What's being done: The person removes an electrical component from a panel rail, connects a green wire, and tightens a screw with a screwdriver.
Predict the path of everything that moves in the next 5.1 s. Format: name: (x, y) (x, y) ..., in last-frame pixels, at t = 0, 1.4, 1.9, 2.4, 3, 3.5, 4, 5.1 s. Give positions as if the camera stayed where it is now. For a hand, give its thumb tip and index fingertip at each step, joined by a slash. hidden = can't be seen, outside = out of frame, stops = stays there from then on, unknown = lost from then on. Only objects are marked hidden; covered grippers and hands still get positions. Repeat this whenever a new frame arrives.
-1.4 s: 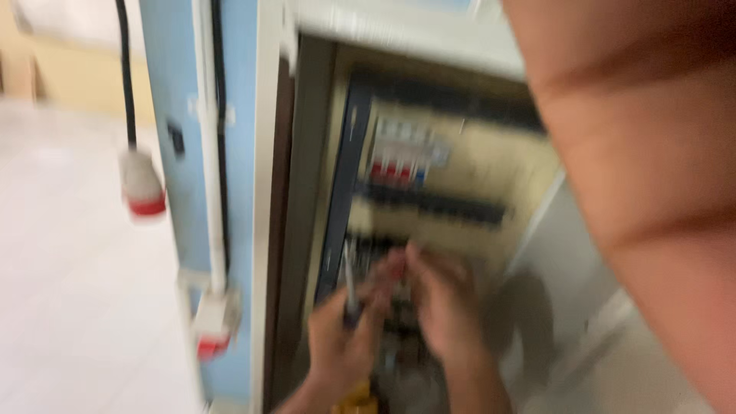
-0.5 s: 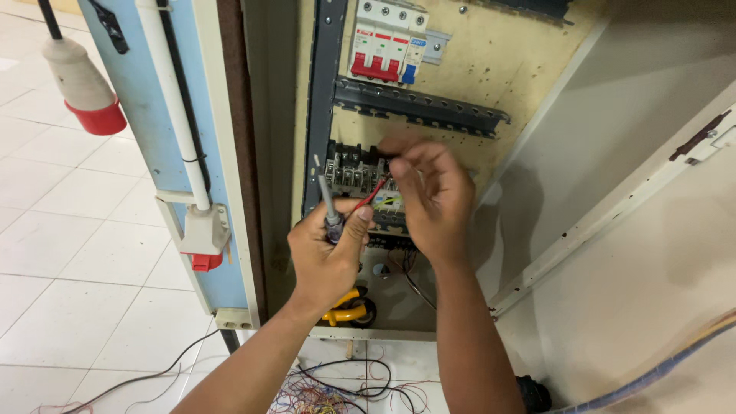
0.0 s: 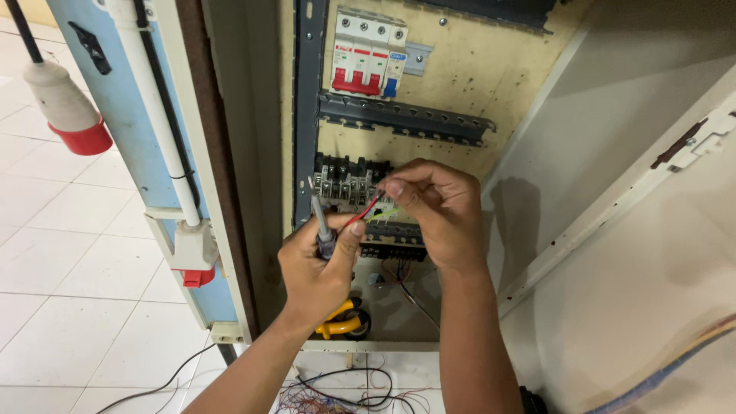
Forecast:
white three-pole circuit breaker with red switches: (361, 54) (361, 54) (358, 40) (361, 42) (362, 38) (363, 41) (363, 36) (366, 30)
white single-pole circuit breaker with blue switch: (394, 61) (394, 61) (392, 50) (394, 49) (396, 48) (400, 50) (408, 50) (427, 52)
clear-handled tester screwdriver: (322, 224) (333, 70) (353, 65) (358, 48) (359, 47) (369, 53) (369, 67) (377, 60)
bundle of red, yellow-green and black wires: (373, 207) (426, 139) (400, 131) (381, 130) (373, 132) (376, 131) (381, 131) (407, 127)
left hand: (357, 223)/(364, 226) (342, 83)/(337, 42) (353, 102)/(351, 18) (358, 91)/(357, 19) (351, 87)/(357, 21) (372, 89)/(368, 24) (373, 89)/(368, 23) (384, 72)/(369, 16)
right hand: (387, 183)/(388, 179) (430, 63)/(417, 68) (376, 84)/(407, 81) (379, 84)/(402, 68) (376, 86)/(396, 58) (397, 90)/(399, 27) (410, 95)/(415, 26) (403, 89)/(436, 47)

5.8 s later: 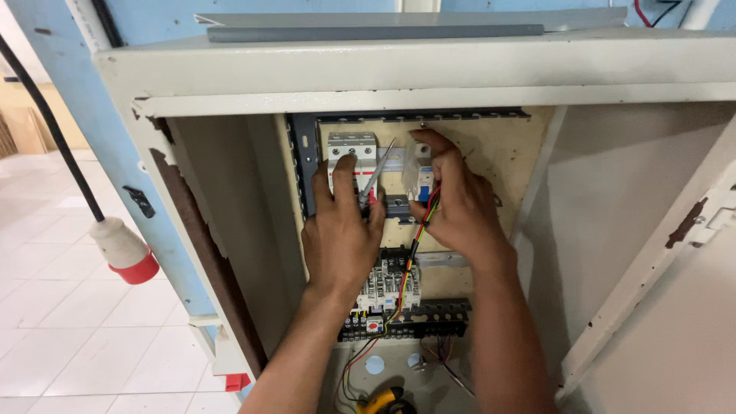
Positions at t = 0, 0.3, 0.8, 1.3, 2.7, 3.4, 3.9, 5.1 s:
white three-pole circuit breaker with red switches: (353, 164) (352, 164) (351, 164) (351, 167) outside outside outside outside
white single-pole circuit breaker with blue switch: (420, 170) (421, 172) (427, 168) (454, 254) (407, 377) stops
clear-handled tester screwdriver: (368, 187) (367, 188) (368, 185) (368, 184) outside outside outside outside
bundle of red, yellow-green and black wires: (412, 253) (418, 244) (426, 236) (466, 343) outside outside outside outside
left hand: (376, 196)/(352, 158) (375, 197)/(352, 159) (374, 199)/(352, 160) (382, 189)/(352, 162) outside outside outside outside
right hand: (415, 209)/(439, 178) (415, 207)/(439, 177) (425, 204)/(450, 172) (498, 267)/(479, 218) outside/(433, 390) outside/(427, 390) outside (467, 409)/(425, 412)

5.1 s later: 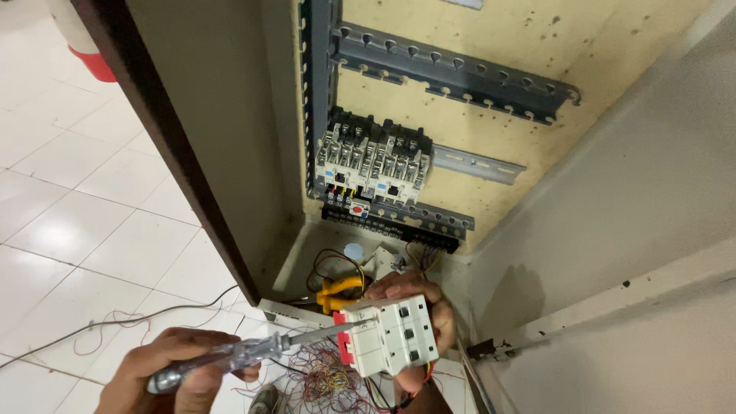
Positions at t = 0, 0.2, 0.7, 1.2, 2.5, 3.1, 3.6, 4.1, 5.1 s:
white three-pole circuit breaker with red switches: (388, 336) (397, 307) (469, 164) (480, 149) (516, 117) (520, 129) (496, 134) (467, 146) (395, 185)
clear-handled tester screwdriver: (259, 348) (288, 344) (344, 169) (353, 135) (397, 161) (392, 143) (358, 147) (336, 148) (338, 220)
bundle of red, yellow-green and black wires: (412, 393) (426, 365) (480, 266) (480, 258) (512, 244) (513, 252) (492, 253) (470, 263) (513, 269)
left hand: (208, 365)/(212, 354) (248, 365)/(248, 357) (304, 166)/(310, 157) (256, 115)/(304, 103) (335, 183)/(329, 169) (295, 127)/(346, 116) (291, 139)/(276, 117) (267, 114)/(275, 118) (391, 216)/(371, 157)
right hand: (438, 307)/(391, 295) (424, 345)/(424, 293) (489, 202)/(495, 171) (470, 192)/(504, 166) (598, 139)/(546, 119) (593, 179)/(538, 137) (550, 187)/(511, 157) (526, 195)/(489, 171) (521, 136)/(511, 149)

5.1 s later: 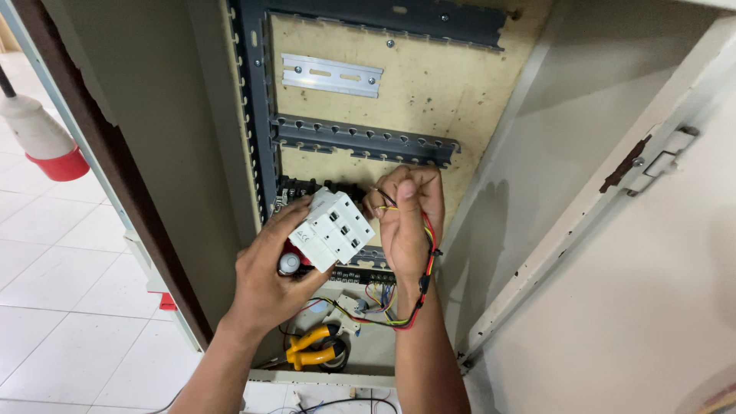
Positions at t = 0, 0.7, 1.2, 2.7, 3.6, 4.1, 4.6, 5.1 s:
white three-pole circuit breaker with red switches: (330, 230) (323, 236) (290, 236) (300, 248) (316, 255) (318, 256) (315, 254) (321, 255)
clear-handled tester screwdriver: (290, 263) (282, 269) (253, 275) (261, 283) (277, 287) (280, 288) (282, 286) (292, 290)
bundle of red, yellow-green and black wires: (425, 276) (424, 284) (379, 275) (377, 268) (395, 242) (367, 242) (362, 248) (366, 253)
left hand: (333, 255)/(307, 211) (325, 260)/(301, 218) (300, 262)/(262, 224) (310, 272)/(274, 231) (312, 277)/(292, 240) (316, 280)/(298, 241) (314, 277)/(297, 239) (319, 272)/(314, 237)
right hand: (408, 182)/(407, 191) (379, 221)/(392, 209) (385, 231)/(396, 188) (377, 225)/(421, 159) (364, 226)/(361, 220) (342, 235)/(337, 235) (335, 238)/(332, 237) (345, 236)/(341, 244)

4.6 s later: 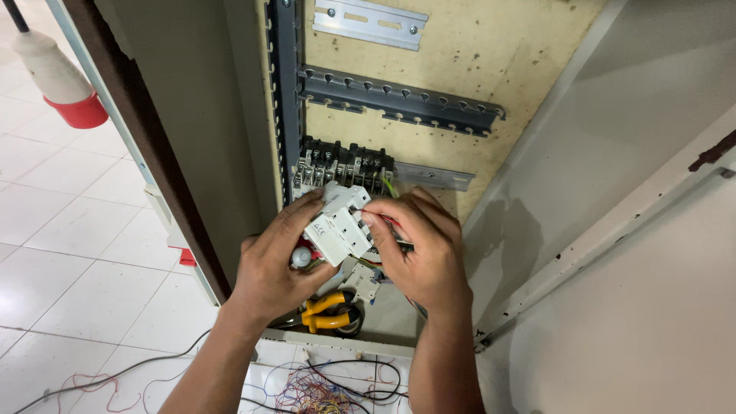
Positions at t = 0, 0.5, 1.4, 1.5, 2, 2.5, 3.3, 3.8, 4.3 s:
white three-pole circuit breaker with red switches: (338, 225) (345, 228) (344, 224) (345, 225) (345, 223) (347, 224) (350, 239) (351, 249) (368, 245)
clear-handled tester screwdriver: (301, 258) (313, 263) (304, 259) (304, 261) (304, 259) (310, 262) (319, 266) (320, 260) (240, 334)
bundle of red, yellow-green and black wires: (393, 223) (397, 229) (430, 228) (430, 230) (425, 225) (411, 231) (396, 216) (392, 212) (411, 207)
left hand: (335, 250)/(320, 209) (342, 245)/(339, 208) (333, 244)/(322, 210) (333, 247)/(322, 211) (333, 243)/(321, 209) (344, 244)/(331, 207) (348, 264)/(344, 218) (336, 279)/(338, 227) (265, 367)/(220, 324)
right hand: (364, 210)/(361, 209) (375, 209)/(370, 218) (424, 203)/(413, 208) (424, 202)/(415, 206) (420, 219)/(418, 223) (386, 218)/(385, 221) (376, 225)/(363, 214) (360, 273)/(350, 212) (363, 270)/(388, 217)

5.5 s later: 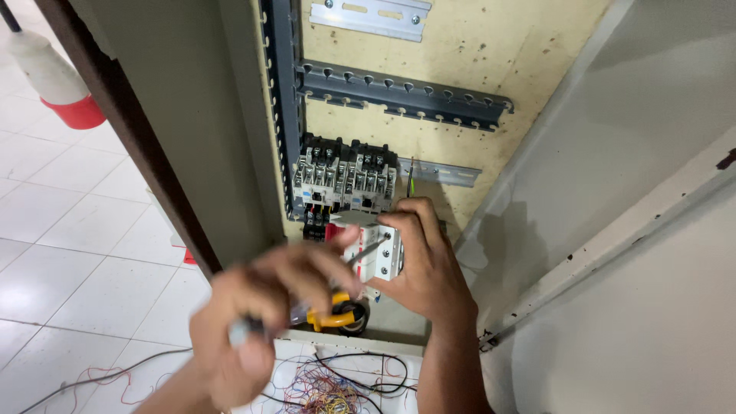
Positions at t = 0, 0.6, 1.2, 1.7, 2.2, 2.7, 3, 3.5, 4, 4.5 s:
clear-handled tester screwdriver: (316, 287) (324, 277) (321, 261) (319, 268) (315, 265) (319, 274) (311, 276) (329, 278) (329, 279) (314, 288)
bundle of red, yellow-green and black wires: (406, 210) (412, 211) (408, 214) (414, 214) (416, 226) (417, 230) (411, 235) (424, 242) (423, 238) (419, 236)
left hand: (261, 344)/(279, 340) (318, 326)/(328, 285) (317, 291)/(285, 283) (310, 279)/(264, 317) (304, 265)/(312, 283) (307, 275)/(321, 269) (264, 279)/(333, 265) (244, 319)/(335, 262) (320, 302)/(318, 283) (319, 294)/(337, 267)
right hand: (364, 266)/(384, 221) (374, 280)/(389, 224) (364, 279)/(383, 226) (378, 275)/(387, 227) (400, 253)/(384, 227) (409, 254)/(383, 228) (402, 271)/(380, 241) (413, 262)/(386, 243) (422, 264)/(386, 240) (416, 260)/(381, 236)

